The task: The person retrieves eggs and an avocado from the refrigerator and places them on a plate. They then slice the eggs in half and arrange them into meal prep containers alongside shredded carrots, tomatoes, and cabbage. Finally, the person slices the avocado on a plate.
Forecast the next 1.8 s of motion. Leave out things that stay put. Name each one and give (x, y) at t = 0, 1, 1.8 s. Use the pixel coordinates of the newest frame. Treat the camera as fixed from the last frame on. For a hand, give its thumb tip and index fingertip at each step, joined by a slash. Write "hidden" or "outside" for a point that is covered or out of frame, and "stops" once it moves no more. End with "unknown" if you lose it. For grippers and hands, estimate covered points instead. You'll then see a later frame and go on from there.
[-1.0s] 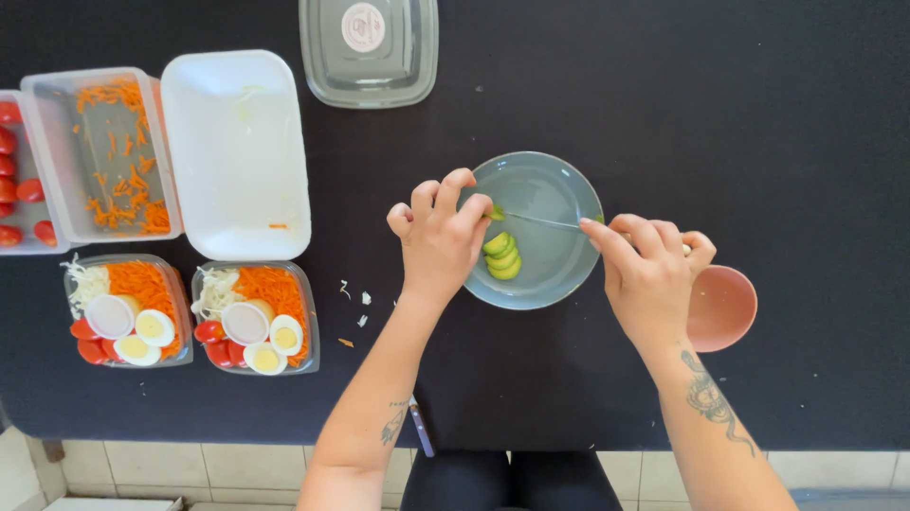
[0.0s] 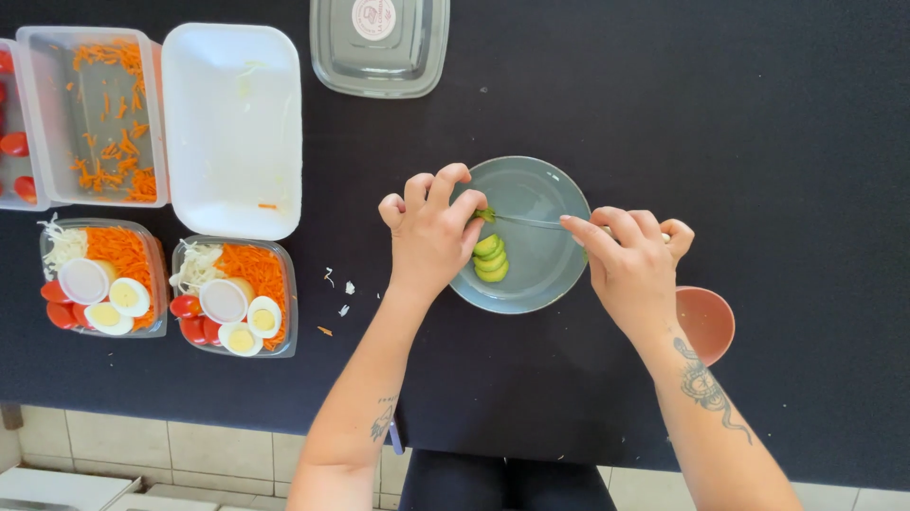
table knife with light blue handle: (552, 224) (554, 255) (549, 257)
right hand: (595, 232)/(567, 223) (587, 277)/(570, 264) (578, 279)/(559, 263)

